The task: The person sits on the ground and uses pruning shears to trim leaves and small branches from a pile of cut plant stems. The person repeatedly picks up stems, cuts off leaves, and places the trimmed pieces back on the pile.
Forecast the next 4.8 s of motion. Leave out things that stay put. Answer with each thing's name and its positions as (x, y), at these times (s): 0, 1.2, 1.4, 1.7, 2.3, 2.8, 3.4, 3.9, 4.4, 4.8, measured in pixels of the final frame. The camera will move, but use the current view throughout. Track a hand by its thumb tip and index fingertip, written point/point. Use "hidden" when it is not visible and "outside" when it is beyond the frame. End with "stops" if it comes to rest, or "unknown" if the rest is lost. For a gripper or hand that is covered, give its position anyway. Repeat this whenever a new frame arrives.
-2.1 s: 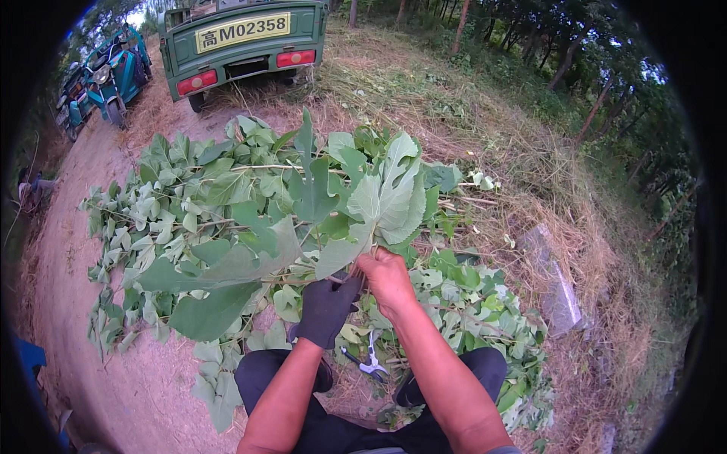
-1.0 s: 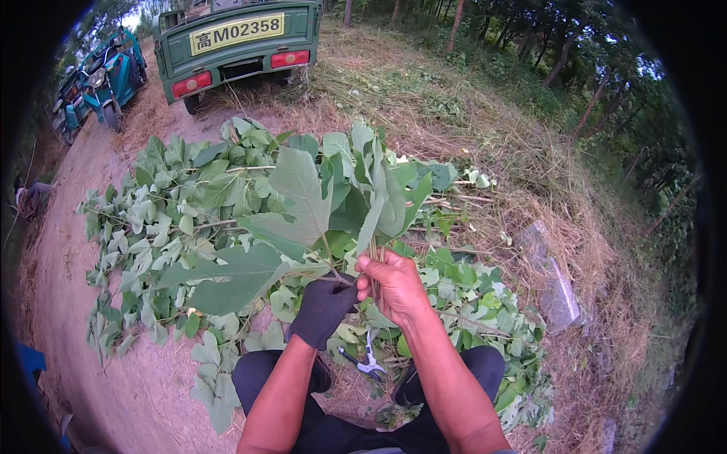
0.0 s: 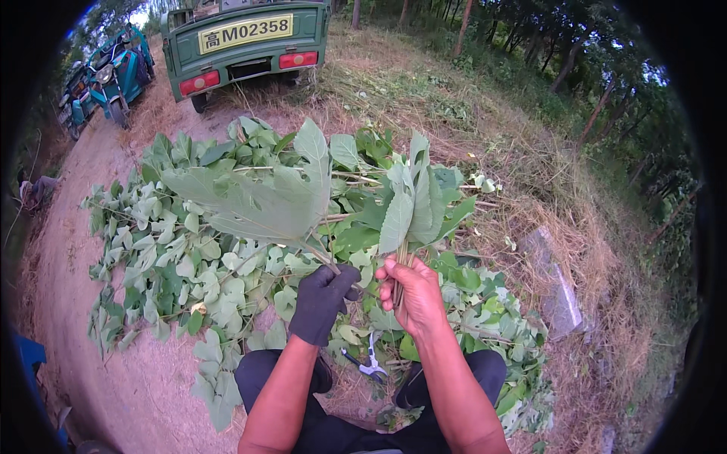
long thin branch: (363, 293) (412, 319) (411, 317) (401, 316) (447, 337) (383, 309) (452, 338) (448, 332) stops
bunch of green leaves: (415, 204) (488, 267) (470, 268) (474, 236) (419, 207) (437, 232) (398, 209) (410, 223) (401, 229) (398, 232)
left hand: (351, 272)/(354, 275) (348, 266)/(361, 274) (347, 269)/(360, 276) (359, 275)/(370, 284) (368, 277)/(367, 290) (349, 271)/(357, 279) (371, 287)/(370, 301) (368, 286)/(369, 296) (372, 294)/(375, 303) (371, 296)/(372, 303)
right hand: (391, 262)/(387, 261) (483, 301)/(479, 302) (471, 310)/(465, 310) (446, 280)/(442, 288) (383, 258)/(372, 267) (419, 272)/(409, 285) (368, 264)/(366, 263) (381, 271)/(373, 275) (373, 279)/(378, 285) (374, 285)/(379, 290)

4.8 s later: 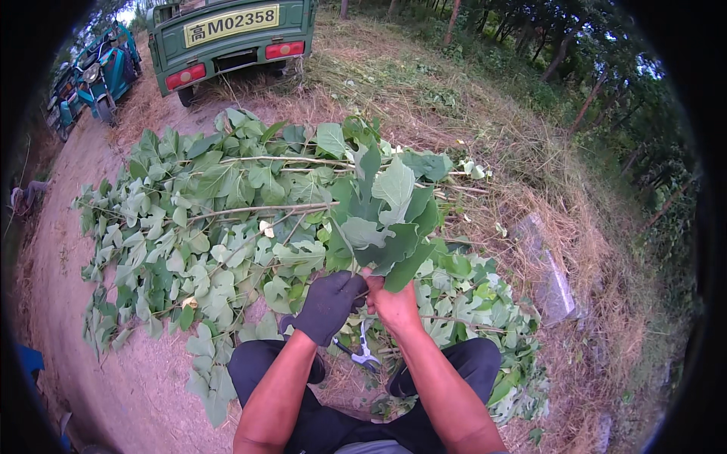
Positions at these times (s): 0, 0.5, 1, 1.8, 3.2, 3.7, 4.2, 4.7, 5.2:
long thin branch: (438, 319) (444, 322) (440, 321) (364, 294) (439, 311) (373, 273) (373, 287) (445, 322) (450, 324)
bunch of green leaves: (386, 218) (381, 218) (383, 217) (390, 255) (390, 212) (387, 199) (381, 201) (355, 220) (366, 225)
left hand: (360, 282)/(361, 290) (364, 285)/(365, 293) (365, 280)/(367, 284) (342, 256)/(350, 259) (360, 278)/(359, 271) (364, 274)/(363, 272) (361, 280)/(360, 272) (362, 289)/(362, 288) (373, 293)/(372, 290)
right hand: (363, 272)/(369, 277) (370, 269)/(370, 269) (382, 272)/(382, 276) (373, 299)/(368, 302) (363, 260)/(367, 265) (379, 259)/(378, 259) (377, 266)/(374, 268) (376, 274)/(380, 264) (383, 282)/(384, 268)

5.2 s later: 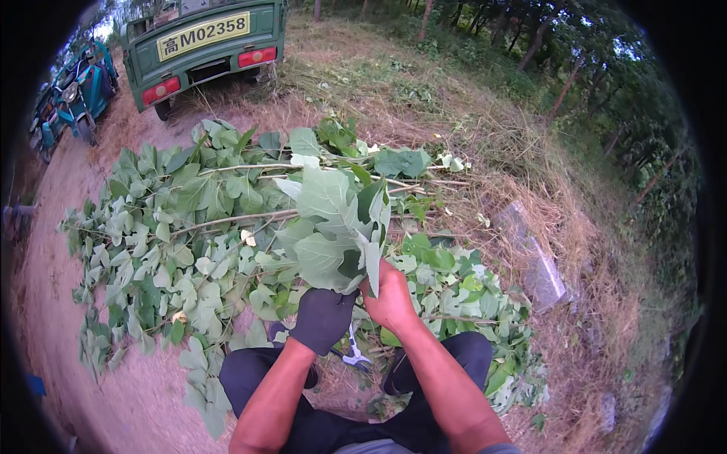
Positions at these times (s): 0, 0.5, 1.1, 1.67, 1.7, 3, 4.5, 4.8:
long thin branch: (432, 319) (372, 298) (455, 318) (424, 283) (424, 283) (417, 291) (384, 304) (401, 288)
bunch of green leaves: (338, 227) (394, 208) (403, 266) (456, 241) (459, 244) (459, 247) (276, 248) (349, 239)
left hand: (350, 294)/(350, 291) (334, 273)/(333, 273) (350, 277)/(350, 275) (442, 393)/(441, 376) (461, 403)/(461, 386) (493, 423)/(488, 414) (409, 303)/(410, 297) (349, 292)/(348, 273)
right hand: (359, 282)/(360, 269) (394, 273)/(392, 273) (408, 312)/(405, 307) (448, 285)/(445, 280) (450, 285)/(448, 280) (445, 289)/(445, 286) (330, 342)/(329, 333) (393, 330)/(395, 326)

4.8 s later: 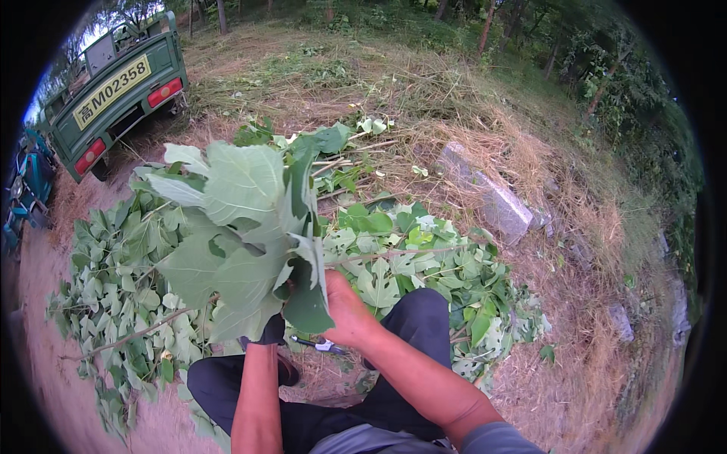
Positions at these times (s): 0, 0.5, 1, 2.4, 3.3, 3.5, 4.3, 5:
long thin branch: (332, 263) (227, 245) (254, 229) (272, 244) (202, 284) (177, 282) (157, 298) (154, 303)
bunch of green leaves: (250, 233) (447, 219) (440, 235) (347, 252) stops
left hand: (282, 281)/(277, 264) (169, 272)/(183, 264) (166, 279)/(180, 269) (176, 274)/(190, 266) (168, 283)/(185, 282) (155, 291)/(173, 283) (214, 281)/(224, 277) (217, 283)/(228, 274)
right hand: (283, 305)/(286, 301) (442, 261)/(439, 264) (433, 266)/(434, 272) (451, 285)/(457, 283) (420, 246)/(426, 243) (407, 245)/(415, 246) (351, 263)/(359, 260) (336, 266)/(345, 263)

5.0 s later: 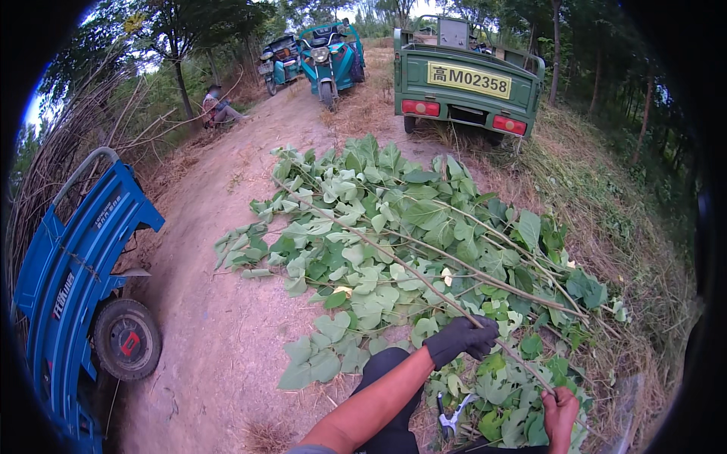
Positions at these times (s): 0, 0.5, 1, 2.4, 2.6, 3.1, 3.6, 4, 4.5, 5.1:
long thin branch: (420, 278) (437, 302) (462, 305) (440, 279) (438, 278) (424, 280) (411, 277) (449, 281) (440, 289) (447, 290)
pruning shears: (450, 419) (450, 419) (450, 419) (450, 419) (445, 422) (438, 412) (432, 417) (481, 381) (534, 337) (527, 335)
left hand: (493, 329)/(496, 329) (496, 350)/(500, 343) (489, 312)/(494, 316) (462, 281)/(462, 283) (462, 280)/(462, 283) (461, 281)/(461, 284) (455, 279)/(458, 283) (449, 274)/(450, 272) (491, 308)/(492, 311) (504, 314)/(508, 322)
right hand: (546, 395)/(551, 399) (527, 390)/(533, 392) (534, 374)/(539, 366) (454, 415)/(458, 417) (447, 416)/(453, 417) (437, 418)/(441, 416) (431, 422)/(429, 424) (472, 407)/(476, 403) (514, 386)/(522, 377) (484, 378)/(497, 373)

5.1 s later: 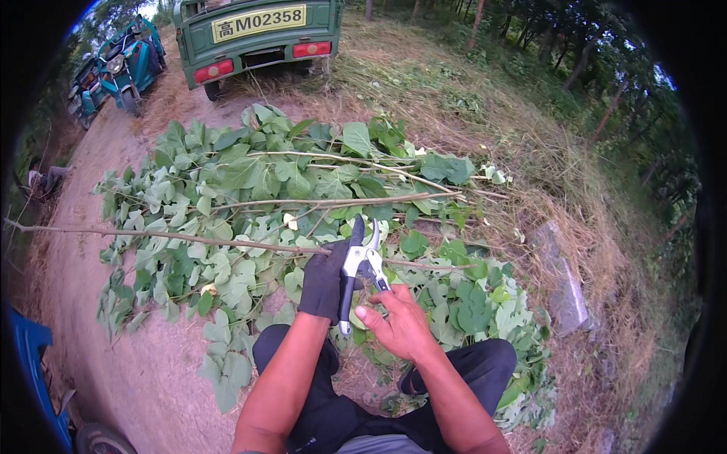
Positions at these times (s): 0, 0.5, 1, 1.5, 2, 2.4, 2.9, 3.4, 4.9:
long thin branch: (267, 246) (285, 246) (309, 237) (311, 244) (319, 251) (302, 245) (277, 238) (279, 239) (325, 252)
pruning shears: (362, 261) (375, 270) (461, 291) (480, 288) (486, 291) (484, 290) (476, 298) stops
left hand: (342, 240)/(356, 244) (350, 247)/(356, 244) (282, 227)/(287, 224) (276, 233)/(281, 229) (284, 236)/(291, 234) (291, 237)/(303, 230) (301, 235)/(319, 238) (308, 236)/(327, 240) (309, 239)/(316, 237)
right hand: (358, 316)/(375, 301) (354, 322)/(348, 310) (446, 321)/(442, 314) (469, 321)/(463, 303) (474, 319)/(468, 306) (476, 315)/(478, 307) (470, 323)/(467, 314) (467, 322)/(463, 321) (456, 324)/(462, 322)

